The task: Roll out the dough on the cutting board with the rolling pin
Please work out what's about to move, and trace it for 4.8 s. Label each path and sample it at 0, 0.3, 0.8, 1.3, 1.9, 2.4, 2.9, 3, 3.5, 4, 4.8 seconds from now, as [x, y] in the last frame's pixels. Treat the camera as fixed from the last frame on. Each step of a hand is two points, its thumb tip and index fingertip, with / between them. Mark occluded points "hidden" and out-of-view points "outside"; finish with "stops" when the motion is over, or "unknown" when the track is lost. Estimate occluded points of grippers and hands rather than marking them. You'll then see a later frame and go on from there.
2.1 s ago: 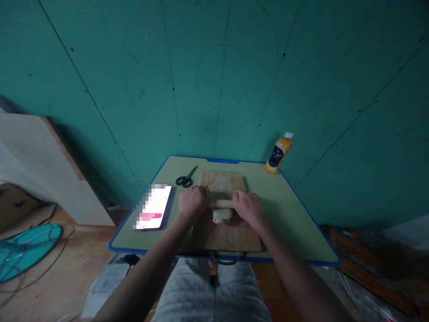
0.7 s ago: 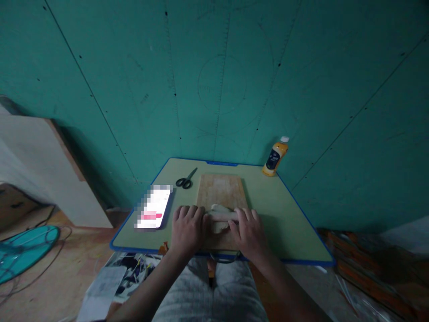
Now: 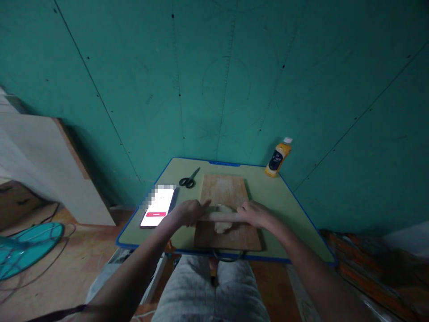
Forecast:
wooden rolling pin: [221, 217] [221, 219] [222, 224] [221, 229] [222, 234] [223, 212] [224, 202] [223, 203] [221, 207] [222, 206] [221, 227]
left hand: [201, 214]/[204, 209] [201, 209]/[196, 214] [200, 213]/[195, 222] [202, 224]/[199, 231] [203, 242]/[205, 221] [204, 217]/[207, 208] [210, 206]/[208, 200] [213, 203]/[206, 202] [205, 201]/[201, 205] [205, 203]/[202, 206] [203, 217]/[198, 225]
right hand: [245, 216]/[239, 217] [244, 217]/[241, 218] [240, 215]/[242, 223] [241, 221]/[242, 228] [240, 231]/[239, 232] [241, 209]/[243, 215] [241, 194]/[240, 201] [240, 196]/[239, 202] [239, 200]/[238, 205] [237, 199]/[236, 205] [238, 215]/[239, 222]

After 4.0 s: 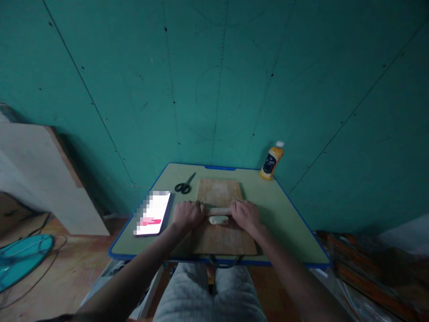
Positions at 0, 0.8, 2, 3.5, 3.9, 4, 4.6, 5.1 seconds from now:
wooden rolling pin: [218, 211] [218, 233] [219, 224] [215, 211] [212, 194] [208, 188] [219, 226] [216, 228]
left hand: [201, 208]/[198, 212] [198, 224]/[194, 231] [207, 223]/[199, 226] [201, 203]/[196, 207] [193, 189]/[191, 200] [190, 185]/[190, 195] [198, 208]/[191, 220] [203, 208]/[195, 217]
right hand: [233, 204]/[233, 210] [234, 220]/[235, 228] [234, 212]/[236, 216] [226, 200]/[229, 205] [229, 214]/[235, 203] [215, 232]/[223, 212] [251, 211]/[250, 210] [233, 211]/[233, 220]

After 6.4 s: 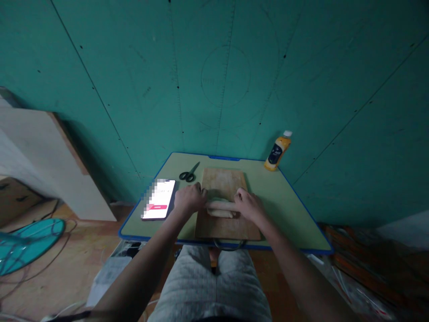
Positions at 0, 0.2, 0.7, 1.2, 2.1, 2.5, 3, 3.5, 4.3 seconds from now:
wooden rolling pin: [220, 206] [220, 203] [220, 199] [221, 197] [220, 207] [220, 216] [220, 208] [221, 197] [221, 193]
piece of pale dough: [220, 209] [220, 209] [220, 209] [220, 209] [220, 209] [220, 209] [220, 209] [220, 209] [223, 193]
left hand: [204, 189]/[199, 193] [204, 187]/[199, 191] [205, 182]/[199, 187] [204, 179]/[199, 184] [204, 194]/[198, 196] [207, 210]/[200, 210] [208, 198]/[201, 202] unknown
right hand: [236, 196]/[235, 199] [236, 194]/[234, 198] [234, 189]/[235, 194] [234, 185]/[235, 189] [236, 198]/[238, 204] [238, 207]/[239, 213] [233, 199]/[237, 205] [234, 188]/[235, 194] [233, 183]/[233, 188]

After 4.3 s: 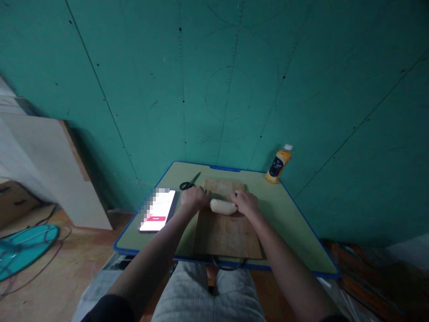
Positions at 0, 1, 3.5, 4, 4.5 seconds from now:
wooden rolling pin: [221, 205] [218, 229] [222, 213] stops
piece of pale dough: [223, 207] [222, 221] stops
left hand: [208, 191]/[200, 197] [199, 230]/[198, 229] [198, 214]/[199, 215] [196, 215]/[197, 215] [200, 210]/[199, 212]
right hand: [234, 195]/[234, 201] [234, 230]/[234, 226] unknown

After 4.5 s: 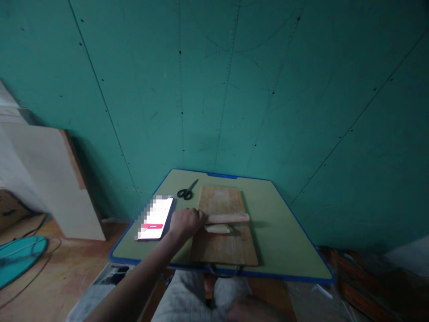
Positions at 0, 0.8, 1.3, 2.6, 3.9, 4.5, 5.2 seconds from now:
wooden rolling pin: [219, 218] [218, 236] [219, 233] [219, 214] [220, 237] [219, 223] [219, 214]
piece of pale dough: [219, 229] [219, 229] [219, 229] [219, 229] [219, 229] [219, 229] [218, 215]
left hand: [196, 217]/[196, 219] [201, 223]/[195, 229] [204, 215]/[197, 219] [202, 194]/[200, 196] [203, 226]/[196, 232] [203, 208]/[198, 212] [205, 194]/[200, 198]
right hand: outside [234, 222]/[237, 231] [239, 217]/[238, 227] [235, 199]/[233, 205] [239, 231]/[240, 238] [237, 222]/[238, 223] unknown

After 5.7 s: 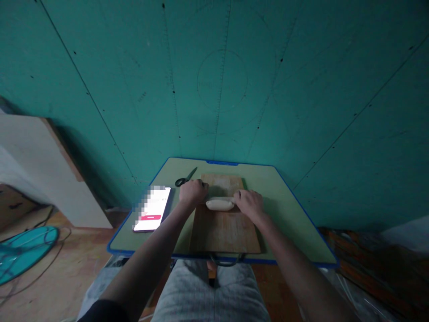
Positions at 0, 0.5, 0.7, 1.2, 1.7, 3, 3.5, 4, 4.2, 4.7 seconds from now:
wooden rolling pin: [221, 202] [219, 208] [219, 211] [219, 218] [220, 225] [246, 211] [223, 226] [223, 226] [224, 227] [225, 223]
piece of pale dough: [220, 204] [218, 219] stops
left hand: [204, 183]/[199, 188] [200, 198]/[195, 205] [199, 202]/[195, 208] [200, 213]/[196, 218] [199, 213]/[194, 225] [209, 197]/[206, 203] [207, 199]/[205, 204] [204, 205]/[204, 207] [207, 206]/[206, 207] [211, 206]/[207, 210]
right hand: [237, 192]/[238, 198] [237, 203]/[239, 210] [238, 208]/[240, 213] [239, 219]/[240, 221] [242, 216]/[245, 225] [258, 232]/[259, 235] [228, 236]/[234, 240] [233, 234]/[239, 237] [233, 235]/[239, 239] [235, 226]/[241, 234]

